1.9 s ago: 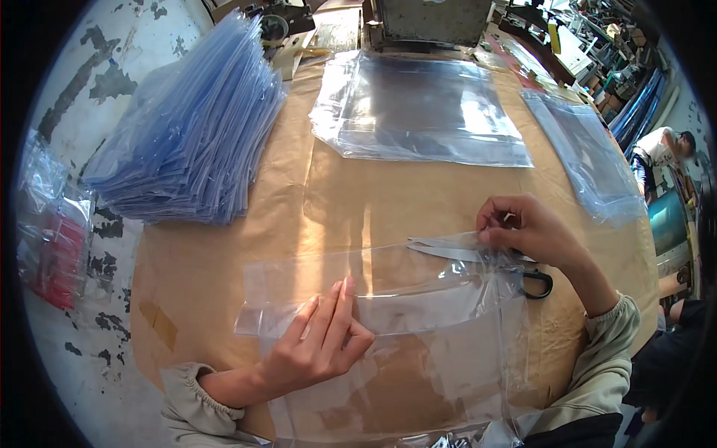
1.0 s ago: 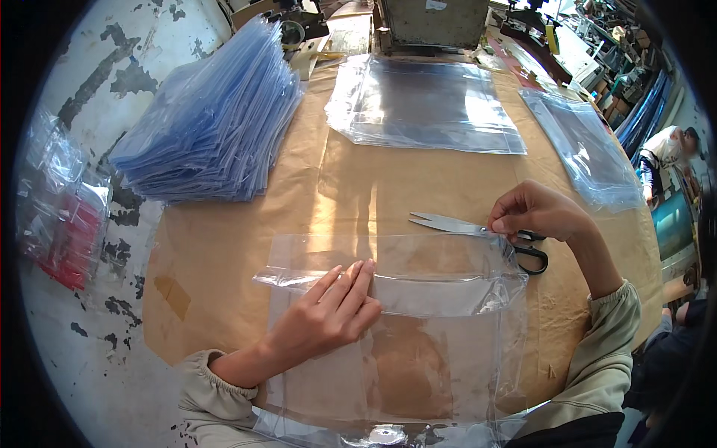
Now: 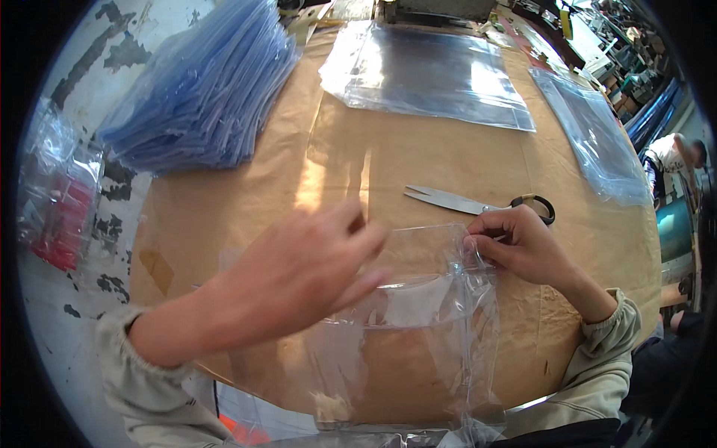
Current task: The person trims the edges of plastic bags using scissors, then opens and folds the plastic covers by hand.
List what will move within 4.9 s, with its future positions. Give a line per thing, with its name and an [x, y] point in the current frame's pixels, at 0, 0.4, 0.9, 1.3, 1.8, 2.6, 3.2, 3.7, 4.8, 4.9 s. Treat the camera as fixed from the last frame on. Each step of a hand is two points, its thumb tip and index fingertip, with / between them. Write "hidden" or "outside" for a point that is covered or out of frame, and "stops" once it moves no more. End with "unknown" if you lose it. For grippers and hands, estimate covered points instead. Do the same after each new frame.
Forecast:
clear plastic bag: [358, 330] [373, 318] [373, 307] [373, 301] [376, 314] [401, 310] stops
black-handled scissors: [493, 212] [493, 212] [493, 212] [493, 212] [501, 189] [563, 226] [567, 221] [569, 218] stops
left hand: [364, 289]/[372, 253] [435, 234]/[433, 239] [434, 230]/[429, 233] [429, 291]/[424, 264] [424, 215]/[436, 202] [484, 210]/[478, 223] stops
right hand: [467, 246]/[464, 249] [482, 250]/[478, 243] [537, 247]/[508, 209] [542, 227]/[512, 196] [534, 226]/[513, 194] [585, 266]/[572, 226] [588, 260]/[580, 224] [590, 255]/[581, 221] [589, 245]/[585, 217] [590, 247]/[585, 217]

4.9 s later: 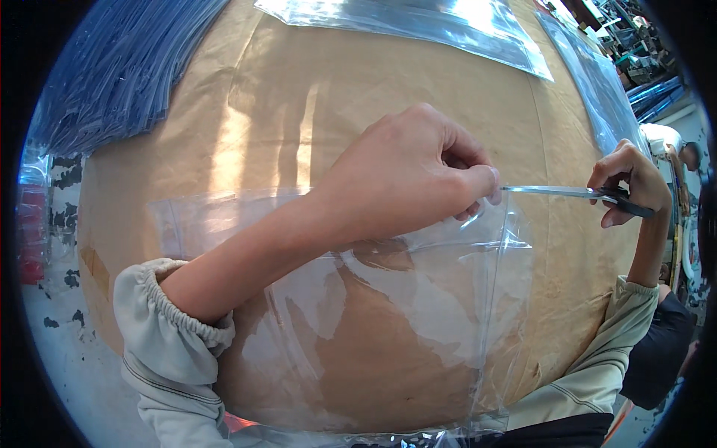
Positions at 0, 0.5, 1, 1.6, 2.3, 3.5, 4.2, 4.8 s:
clear plastic bag: [364, 308] [367, 309] [365, 308] [365, 309] [363, 311] [362, 309] [354, 313] [342, 303]
black-handled scissors: [589, 193] [593, 189] [592, 190] [591, 190] [586, 188] [557, 172] [522, 184] [522, 184]
left hand: [488, 183]/[478, 193] [494, 204]/[481, 198] [492, 200]/[479, 198] [487, 198]/[480, 196] [495, 213]/[479, 203] [493, 185]/[486, 174] [483, 181]/[481, 171] [114, 219]/[108, 215]
right hand: [601, 235]/[597, 196] [606, 234]/[598, 188] [602, 232]/[599, 190] [598, 230]/[598, 186] [601, 227]/[597, 181] [565, 217]/[561, 157] [492, 196]/[493, 186] [504, 194]/[501, 196]

